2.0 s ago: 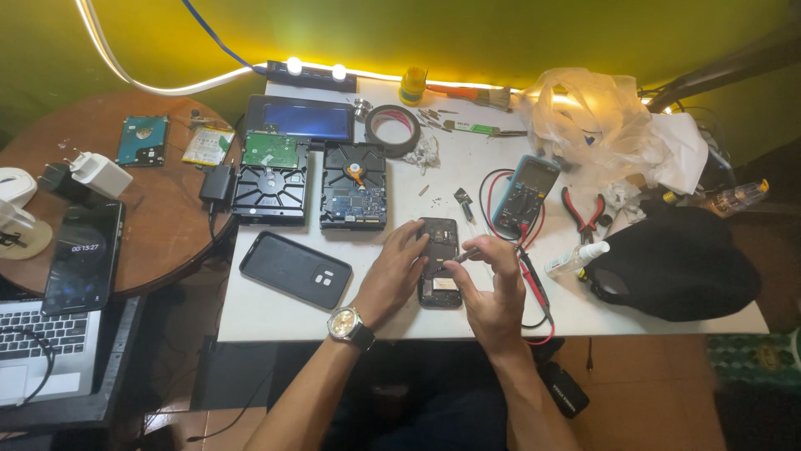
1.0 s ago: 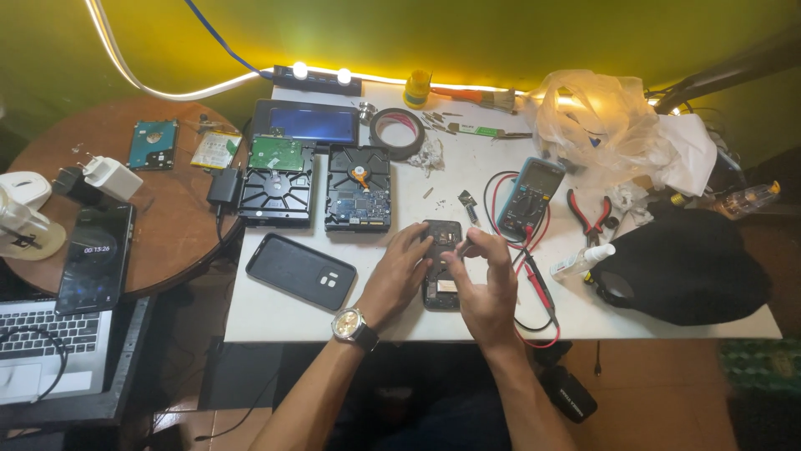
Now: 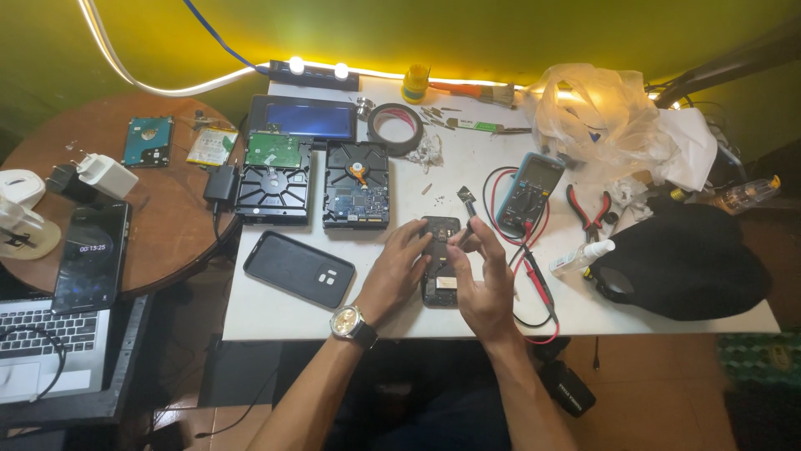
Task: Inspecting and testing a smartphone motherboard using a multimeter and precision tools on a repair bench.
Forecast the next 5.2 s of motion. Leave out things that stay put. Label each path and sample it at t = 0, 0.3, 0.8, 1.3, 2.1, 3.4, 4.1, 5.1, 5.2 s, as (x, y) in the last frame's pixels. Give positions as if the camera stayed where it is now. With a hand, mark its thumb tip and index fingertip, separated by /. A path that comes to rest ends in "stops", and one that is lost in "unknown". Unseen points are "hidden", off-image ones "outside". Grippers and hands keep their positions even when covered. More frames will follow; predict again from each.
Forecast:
black precision screwdriver: (461, 238) (461, 242) (458, 243) (462, 240) (481, 238) (533, 247) (473, 264) (464, 253) (462, 255)
left hand: (427, 256)/(431, 234) (427, 257)/(431, 234) (426, 255)/(430, 234) (428, 256)/(431, 235) (424, 260)/(434, 243) (431, 208)/(429, 207) (431, 256)/(433, 232) stops
right hand: (455, 252)/(478, 217) (453, 253)/(479, 216) (445, 257)/(472, 217) (456, 256)/(477, 219) (471, 254)/(506, 215) (534, 253)/(589, 225) (459, 272)/(502, 241) (453, 262)/(491, 233) (451, 263)/(486, 233)

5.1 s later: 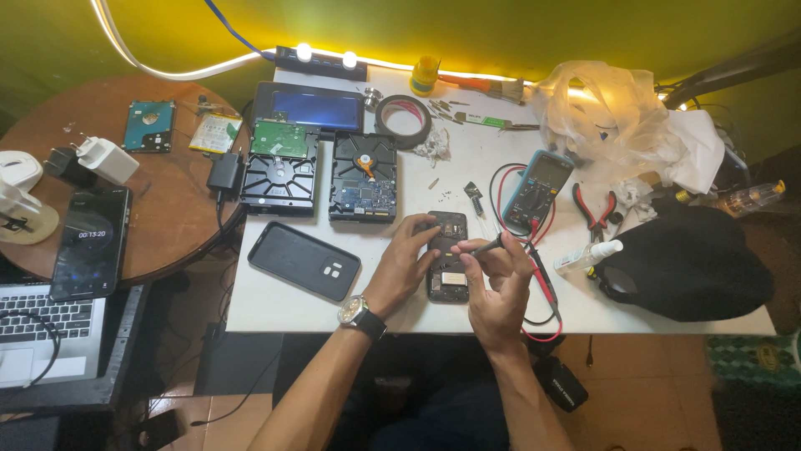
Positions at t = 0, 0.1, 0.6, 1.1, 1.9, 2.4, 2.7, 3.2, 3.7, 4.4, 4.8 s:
black precision screwdriver: (477, 249) (474, 251) (462, 249) (457, 245) (463, 239) (462, 244) (464, 238) (463, 229) stops
left hand: (437, 251)/(439, 228) (438, 251)/(439, 227) (437, 252)/(440, 228) (437, 251)/(438, 227) (431, 258)/(433, 237) (449, 313)/(444, 240) (455, 294)/(439, 230) (451, 293)/(439, 234) (447, 289)/(436, 236) (448, 283)/(437, 236) (436, 270)/(439, 243)
right hand: (464, 258)/(506, 230) (462, 258)/(501, 230) (446, 260)/(480, 229) (440, 258)/(471, 219) (460, 255)/(476, 215) (450, 256)/(482, 218) (457, 248)/(479, 211) (453, 241)/(479, 205) (445, 248)/(478, 207) (458, 238)/(481, 200) (467, 241)/(485, 201)

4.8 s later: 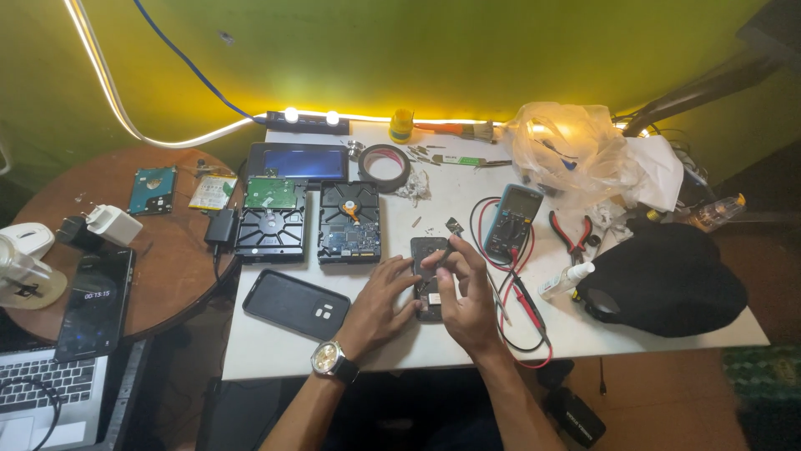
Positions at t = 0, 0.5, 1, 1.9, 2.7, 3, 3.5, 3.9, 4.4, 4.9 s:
black precision screwdriver: (442, 261) (461, 262) (477, 267) (503, 274) (477, 279) (465, 288) (451, 288) (447, 291) (440, 295) (432, 294)
left hand: (421, 302)/(422, 276) (417, 294)/(417, 290) (420, 293)/(408, 285) (420, 224)/(422, 236) (416, 291)/(416, 260) (415, 312)/(419, 267) (418, 324)/(420, 273) stops
right hand: (443, 272)/(454, 234) (465, 270)/(490, 234) (480, 273)/(509, 240) (513, 279)/(540, 251) (479, 288)/(507, 260) (467, 295)/(491, 265) (451, 298)/(471, 268) (448, 300)/(465, 270) (432, 302)/(449, 282) (423, 305)/(433, 271)

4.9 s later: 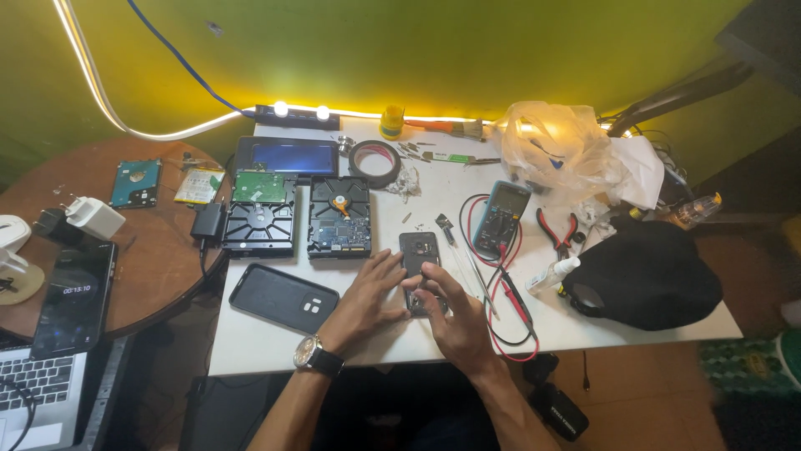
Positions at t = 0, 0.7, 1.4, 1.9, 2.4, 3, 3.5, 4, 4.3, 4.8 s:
black precision screwdriver: (423, 286) (430, 267) (427, 270) (428, 268) (428, 268) (432, 270) (428, 267) (439, 269) stops
right hand: (413, 297)/(424, 262) (430, 275)/(436, 238) (417, 283)/(435, 242) (427, 279)/(438, 240) (428, 276)/(437, 237) (435, 279)/(442, 241) (419, 283)/(436, 249) (435, 278)/(450, 243) stops

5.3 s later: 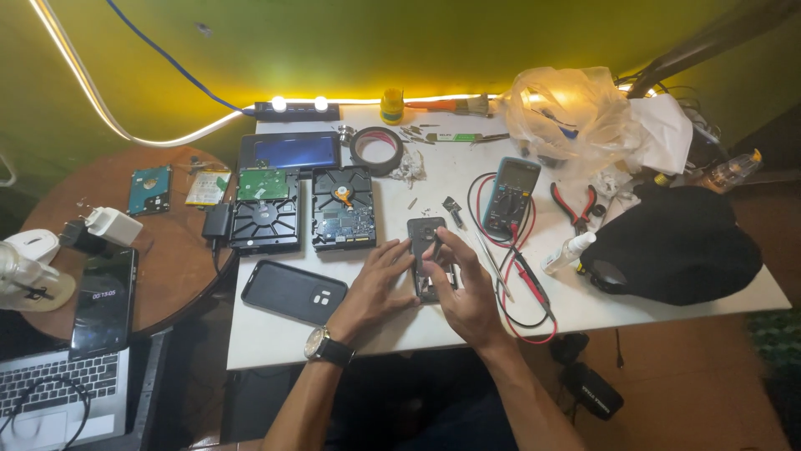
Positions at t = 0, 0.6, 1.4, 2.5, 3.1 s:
black precision screwdriver: (433, 253) (456, 257) (484, 249) (517, 250) (461, 281)
left hand: (421, 305)/(417, 256) (420, 299)/(417, 296) (420, 270)/(412, 271) (414, 212)/(418, 212) (427, 243)/(421, 223)
right hand: (430, 267)/(443, 226) (461, 262)/(483, 220) (492, 253)/(526, 215) (531, 251)/(573, 218) (469, 249)/(462, 233)

